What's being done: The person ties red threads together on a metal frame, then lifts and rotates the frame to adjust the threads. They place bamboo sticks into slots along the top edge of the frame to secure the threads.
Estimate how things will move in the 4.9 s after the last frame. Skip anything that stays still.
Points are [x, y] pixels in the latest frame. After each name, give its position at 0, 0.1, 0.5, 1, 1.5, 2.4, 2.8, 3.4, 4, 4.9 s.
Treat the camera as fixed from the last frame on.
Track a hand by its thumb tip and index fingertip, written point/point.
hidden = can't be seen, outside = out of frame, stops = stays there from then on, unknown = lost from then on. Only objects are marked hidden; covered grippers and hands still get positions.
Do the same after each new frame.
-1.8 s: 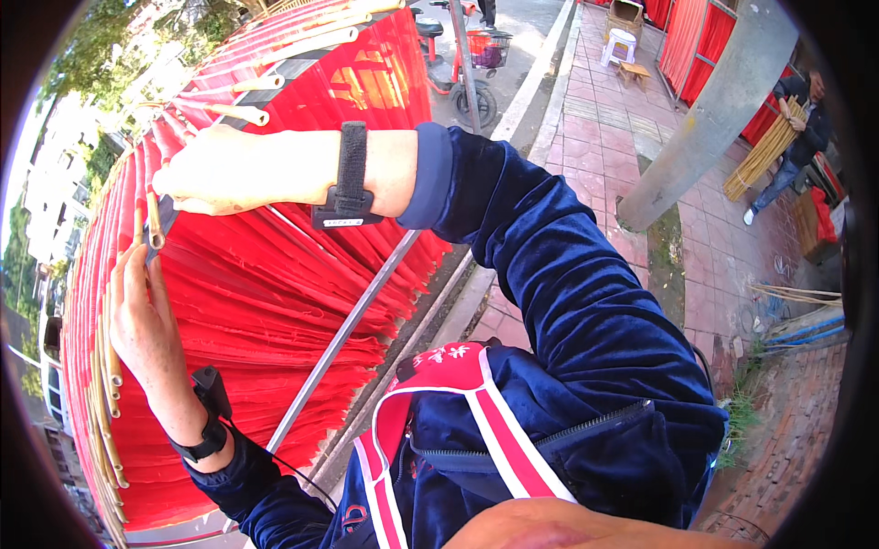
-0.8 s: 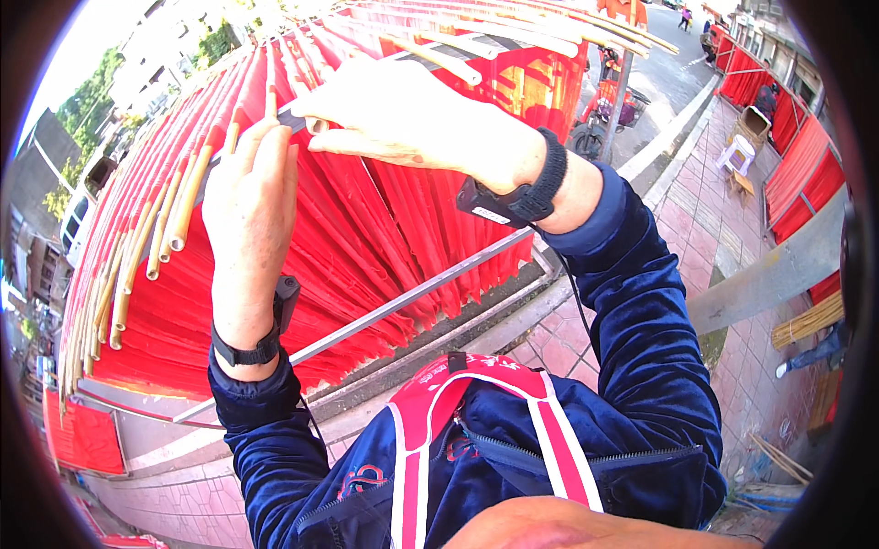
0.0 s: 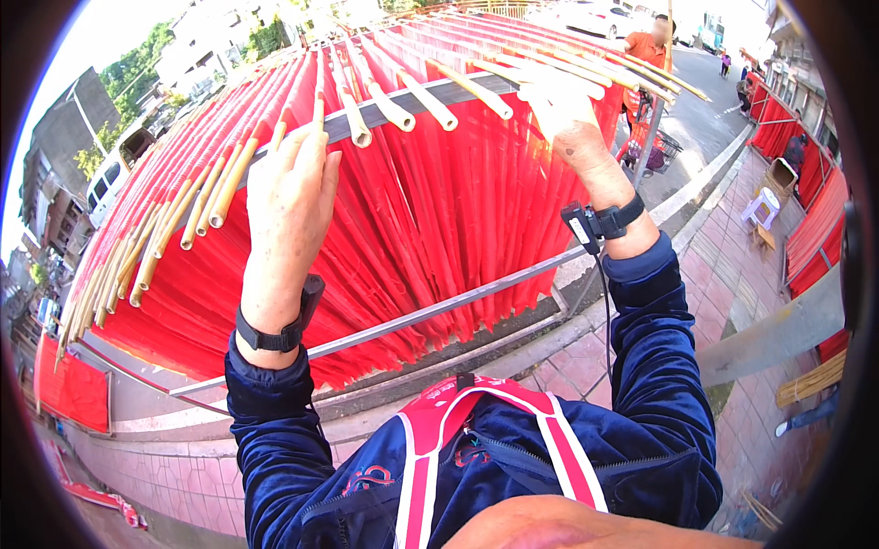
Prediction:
bamboo stick with red threads: [442, 69] [442, 69] [442, 69] [442, 69] [446, 69] [474, 51] [474, 51] hidden hidden hidden
bamboo stick with red threads: [483, 63] [491, 62] [491, 64] [493, 64] [493, 64] [530, 65] [527, 62] hidden hidden hidden
left hand: [332, 156]/[324, 130] [331, 156]/[325, 129] [331, 150]/[328, 127] [328, 152]/[324, 132] [324, 150]/[319, 132] [305, 149]/[297, 138] [296, 151]/[285, 129] [482, 258]/[487, 252] [570, 303]/[566, 294] [644, 249]/[641, 245]
right hand: [531, 105]/[522, 91] [537, 106]/[529, 91] [532, 89]/[523, 74] [501, 127]/[504, 109] [476, 115]/[476, 88] [564, 93]/[568, 82] [581, 202]/[579, 183] [622, 418]/[621, 413] [681, 370]/[679, 366] [718, 330]/[715, 329]

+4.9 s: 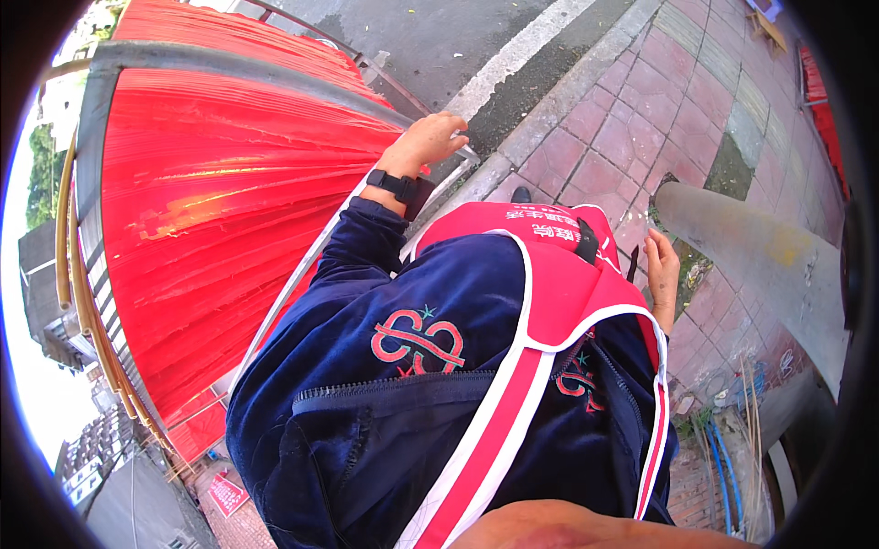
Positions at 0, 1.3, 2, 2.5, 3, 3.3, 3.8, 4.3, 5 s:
left hand: [465, 141]/[464, 128] [548, 8]/[544, 4] outside outside unknown
right hand: [648, 242]/[649, 232] [720, 102]/[718, 100] [778, 98]/[775, 98] [788, 100]/[786, 100] [793, 103]/[789, 104] [797, 84]/[793, 86] unknown

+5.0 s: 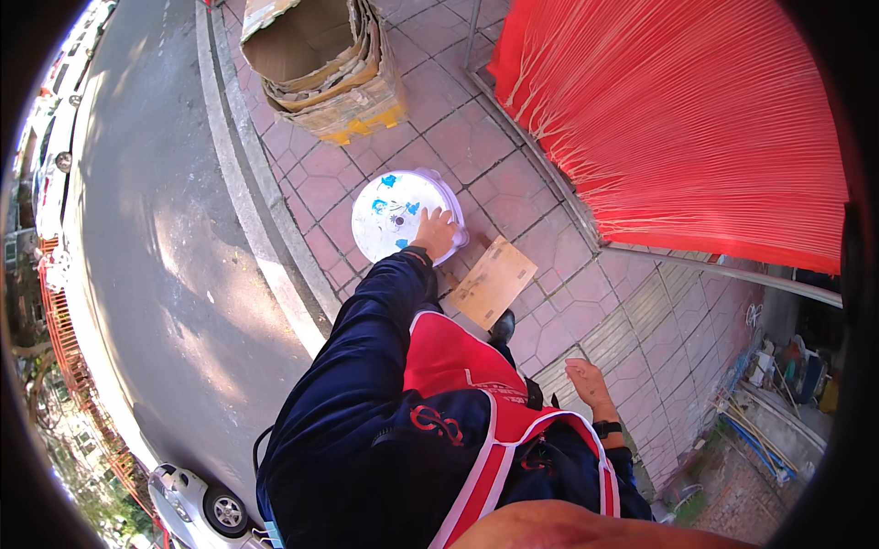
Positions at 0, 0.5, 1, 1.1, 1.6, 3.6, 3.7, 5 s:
white and lilac plastic stool: [404, 217] [395, 210] [331, 201] [332, 201] [368, 192] hidden hidden hidden
left hand: [450, 242]/[450, 229] [437, 241]/[442, 214] [348, 187]/[339, 177] [356, 193]/[351, 183] [526, 225]/[523, 220] [559, 162]/[559, 163] [563, 164]/[563, 164] [561, 209]/[561, 207]
right hand: [569, 367]/[567, 362] [542, 348]/[542, 345] [548, 355]/[547, 352] [548, 355]/[548, 351] [567, 306]/[566, 304] [534, 199]/[531, 198] [543, 204]/[539, 202] [615, 222]/[616, 219]

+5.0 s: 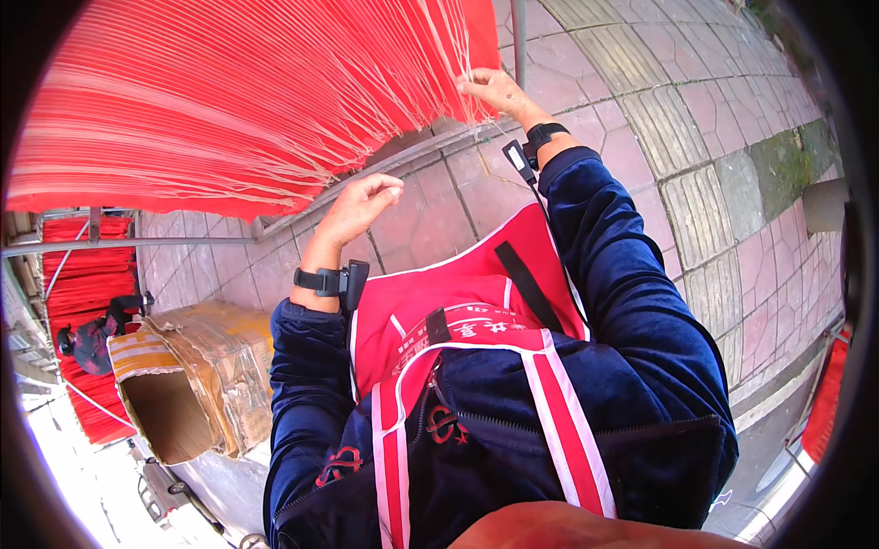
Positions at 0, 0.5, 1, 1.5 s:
left hand: [397, 192]/[401, 187] [377, 196]/[385, 187] [408, 166]/[416, 164] [424, 141]/[423, 134]
right hand: [459, 84]/[458, 81] [475, 67]/[462, 67] [474, 79]/[473, 74] [441, 95]/[443, 96]

